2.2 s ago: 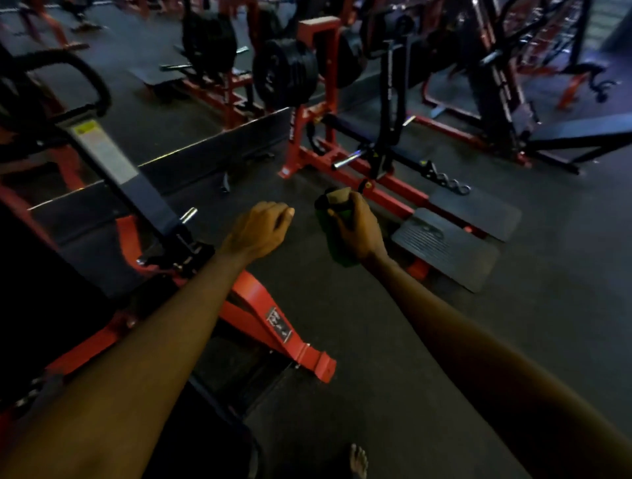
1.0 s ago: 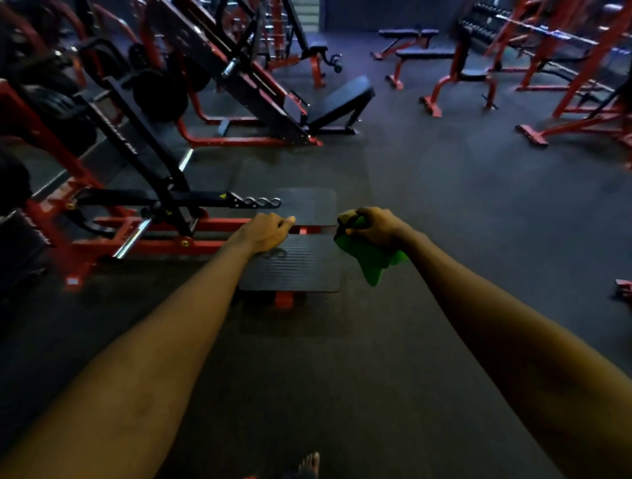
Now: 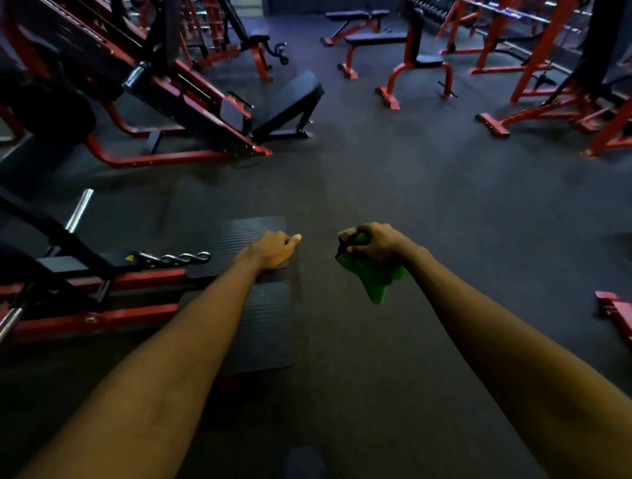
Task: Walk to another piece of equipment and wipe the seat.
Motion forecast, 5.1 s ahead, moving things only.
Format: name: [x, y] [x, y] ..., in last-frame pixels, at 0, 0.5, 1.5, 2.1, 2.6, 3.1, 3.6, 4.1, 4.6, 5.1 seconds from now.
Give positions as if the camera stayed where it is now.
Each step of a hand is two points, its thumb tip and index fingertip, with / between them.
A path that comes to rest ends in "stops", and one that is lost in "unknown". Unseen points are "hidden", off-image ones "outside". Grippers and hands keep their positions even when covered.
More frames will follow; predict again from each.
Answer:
green cloth with small brush: [369, 264] [362, 186] [356, 89] [341, 51] [335, 41] [328, 36] [323, 32] [315, 36] [298, 32] [291, 38]
left hand: [299, 236]/[287, 258] [305, 168]/[297, 189] [316, 73]/[316, 85] [305, 40]/[305, 52] [305, 34]/[306, 44] [301, 27]/[301, 37] [298, 26]/[299, 35] [294, 31]/[296, 38] [280, 33]/[283, 39] [278, 39]/[283, 44]
right hand: [350, 247]/[354, 239] [347, 171]/[351, 168] [347, 78]/[348, 76] [333, 41]/[334, 40] [328, 33]/[330, 32] [321, 28]/[324, 28] [317, 26]/[318, 26] [309, 31]/[310, 32] [292, 30]/[291, 30] [287, 37]/[284, 38]

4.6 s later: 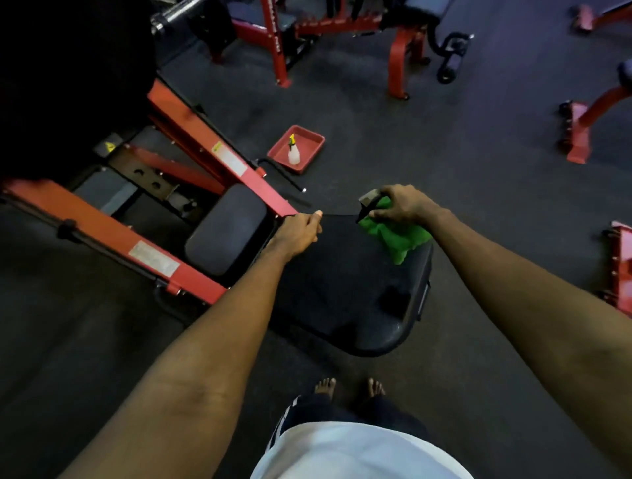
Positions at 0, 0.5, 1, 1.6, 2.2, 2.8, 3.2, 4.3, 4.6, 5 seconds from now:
green cloth with small brush: [393, 227] [367, 217] [377, 247] [372, 264] [387, 311] [357, 320] [346, 321] [389, 321] [379, 337] [364, 329]
left hand: [319, 213]/[318, 237] [304, 227]/[313, 247] [324, 277]/[336, 294] [354, 309]/[358, 318] [382, 344]/[363, 349] [384, 343]/[364, 349] [384, 345]/[364, 349] [379, 353]/[364, 355] [373, 361]/[362, 356] [376, 346]/[361, 354]
right hand: [372, 214]/[378, 201] [349, 215]/[344, 205] [361, 251]/[354, 240] [362, 272]/[351, 265] [383, 319]/[372, 317] [356, 328]/[342, 317] [344, 333]/[331, 320] [398, 329]/[380, 328] [392, 348]/[375, 349] [362, 341]/[345, 337]

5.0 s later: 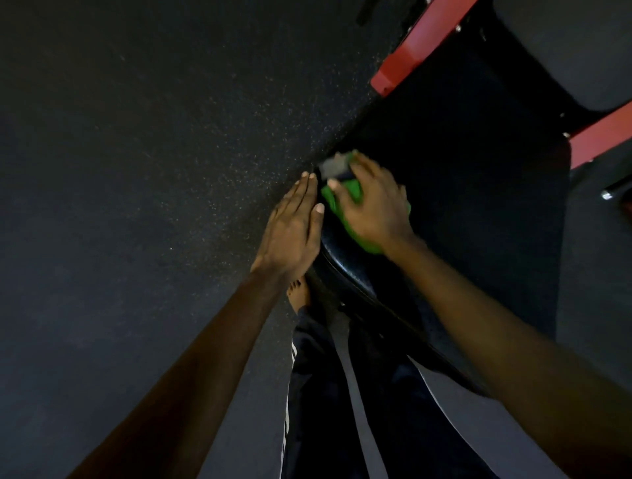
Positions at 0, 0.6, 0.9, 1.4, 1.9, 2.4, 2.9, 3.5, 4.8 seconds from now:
green cloth with small brush: [354, 200] [369, 161] [375, 204] [380, 166] [388, 196] [395, 217] [381, 190] [382, 144] [471, 261]
left hand: [318, 206]/[310, 179] [337, 212]/[325, 174] [337, 211]/[326, 174] [337, 211]/[326, 173] [341, 209]/[328, 173] [349, 191]/[338, 159] stops
right hand: [333, 184]/[347, 159] [350, 138]/[369, 122] [358, 192]/[373, 172] [366, 149]/[378, 140] [374, 168]/[388, 157] [382, 197]/[397, 179] [368, 170]/[387, 149] [378, 125]/[391, 113] [466, 243]/[484, 244]

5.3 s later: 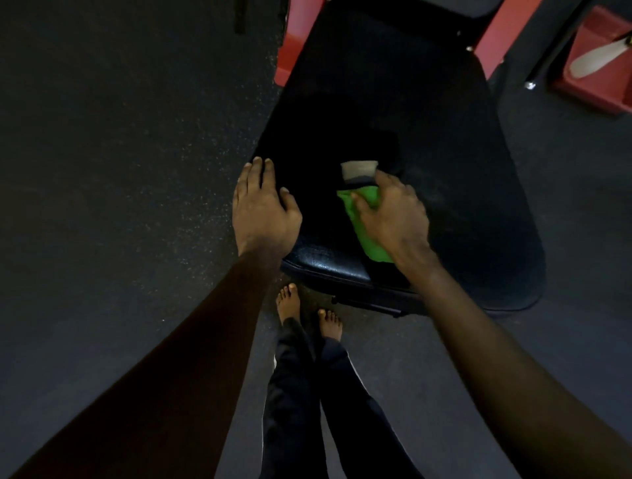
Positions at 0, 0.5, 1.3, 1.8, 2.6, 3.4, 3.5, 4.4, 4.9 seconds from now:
green cloth with small brush: [368, 209] [333, 210] [347, 267] [338, 252] [299, 252] [398, 292] [448, 306] [392, 283] [479, 311]
left hand: [281, 189]/[263, 161] [280, 190]/[264, 161] [277, 203]/[274, 174] [276, 211]/[275, 183] [250, 220]/[269, 198] [306, 276]/[312, 235] [325, 287]/[329, 245] [329, 280]/[327, 240] [399, 310]/[404, 270]
right hand: [370, 198]/[386, 184] [310, 193]/[335, 175] [337, 252]/[363, 223] [311, 243]/[340, 219] [276, 276]/[281, 235] [391, 320]/[387, 284] [415, 318]/[429, 285] [352, 292]/[372, 261] [438, 310]/[463, 282]

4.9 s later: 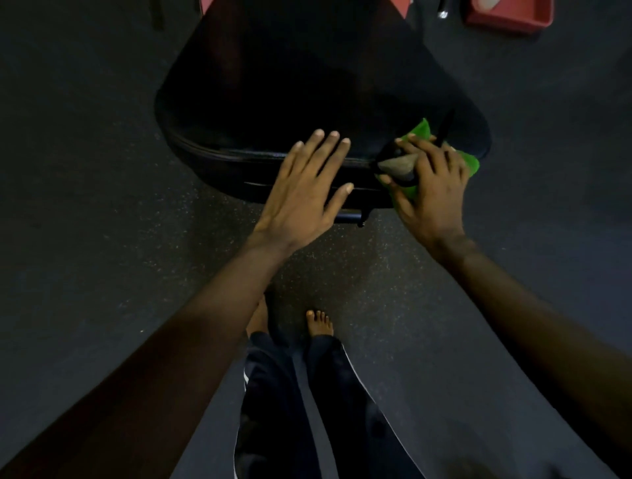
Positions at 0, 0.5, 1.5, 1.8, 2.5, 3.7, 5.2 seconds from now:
green cloth with small brush: [426, 163] [453, 172] [459, 164] [454, 175] [482, 148] [447, 140] [436, 108]
left hand: [344, 180]/[336, 137] [339, 175]/[337, 139] [343, 174]/[335, 140] [362, 170]/[352, 132] [419, 170]/[418, 138] [413, 161]/[390, 123] [414, 158]/[393, 121]
right hand: [386, 175]/[403, 143] [421, 166]/[438, 147] [457, 132]/[468, 132] [445, 152]/[459, 147] [484, 117]/[493, 112] [426, 122]/[434, 98] [414, 85]/[424, 80]

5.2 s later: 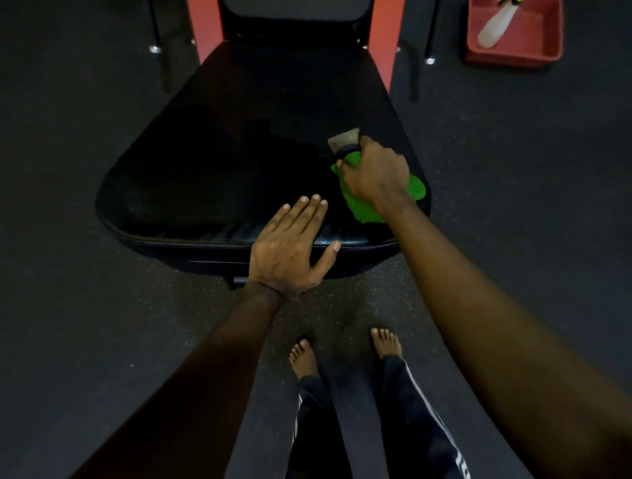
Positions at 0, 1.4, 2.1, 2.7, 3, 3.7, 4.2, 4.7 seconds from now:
green cloth with small brush: [367, 181] [370, 199] [345, 163] [339, 157] [348, 169] [321, 177] [257, 169] [314, 148]
left hand: [332, 237]/[315, 199] [327, 231]/[310, 197] [327, 231]/[311, 196] [327, 232]/[311, 197] [329, 231]/[311, 197] [213, 209]/[203, 183] [208, 210]/[200, 184] [208, 211]/[199, 181]
right hand: [339, 162]/[355, 154] [343, 183]/[350, 167] [321, 146]/[330, 134] [315, 142]/[326, 132] [324, 154]/[333, 144] [305, 161]/[320, 145] [225, 160]/[241, 143] [280, 132]/[302, 127]

